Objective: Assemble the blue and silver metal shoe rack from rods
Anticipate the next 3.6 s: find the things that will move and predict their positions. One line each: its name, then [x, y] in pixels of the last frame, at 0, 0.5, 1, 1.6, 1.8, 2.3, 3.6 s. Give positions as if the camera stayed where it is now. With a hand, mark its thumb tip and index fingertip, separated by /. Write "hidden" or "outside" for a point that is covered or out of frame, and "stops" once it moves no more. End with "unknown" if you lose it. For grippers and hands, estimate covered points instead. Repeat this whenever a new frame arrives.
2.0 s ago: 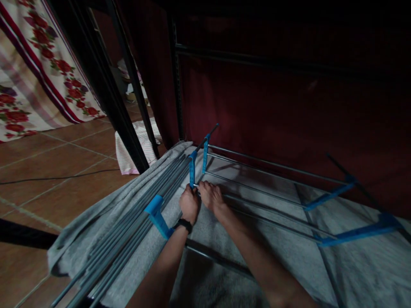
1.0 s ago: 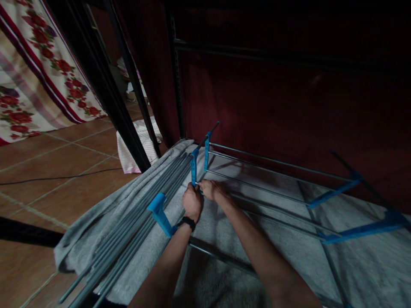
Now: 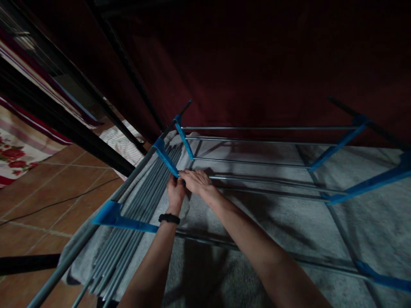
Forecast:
silver metal rod: [258, 181] [259, 182] [259, 181] [260, 181] [259, 181] [259, 183] [243, 180]
right hand: [185, 177]/[180, 177] [182, 175]/[184, 177] [184, 177]/[187, 178] [185, 175]/[187, 176] [184, 177]/[185, 179] [187, 176]/[185, 177] [199, 178]/[200, 178]

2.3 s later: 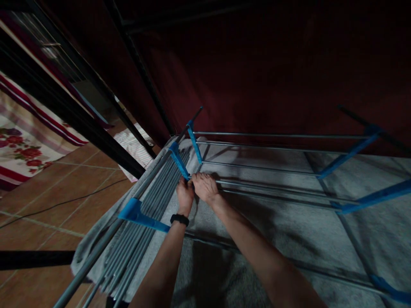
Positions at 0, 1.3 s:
silver metal rod: [267, 188] [251, 185]
right hand: [196, 180]/[194, 180] [208, 182]/[208, 182]

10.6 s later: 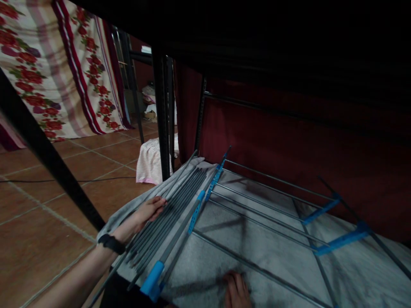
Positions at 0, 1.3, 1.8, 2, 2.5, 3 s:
silver metal rod: [157, 204] [253, 302] [258, 255] [255, 225] [251, 200] [249, 193]
right hand: [232, 290]/[222, 278] [282, 275]/[273, 272] [305, 243]/[302, 242] [299, 222]/[299, 221] [297, 210]/[301, 208] [298, 209]/[301, 207]

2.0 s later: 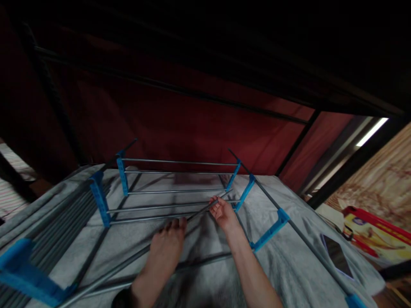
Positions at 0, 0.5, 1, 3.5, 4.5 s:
silver metal rod: [173, 229] [174, 198] [171, 191] [183, 190] [178, 188]
left hand: [175, 232]/[183, 225] [191, 194]/[192, 193] [185, 189]/[189, 188] [190, 188]/[193, 188] [168, 197]/[172, 188]
right hand: [217, 199]/[216, 198] [218, 187]/[220, 184] [220, 185]/[222, 182] [221, 185]/[223, 181] [193, 195]/[190, 191]

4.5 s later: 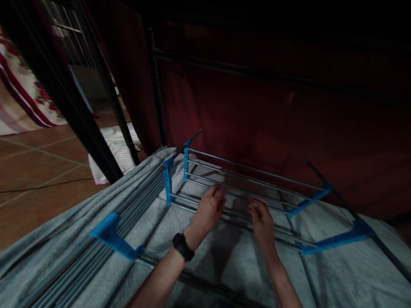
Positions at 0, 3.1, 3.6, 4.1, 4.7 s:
right hand: [251, 208]/[248, 202] [187, 174]/[186, 176] [189, 175]/[189, 177] stops

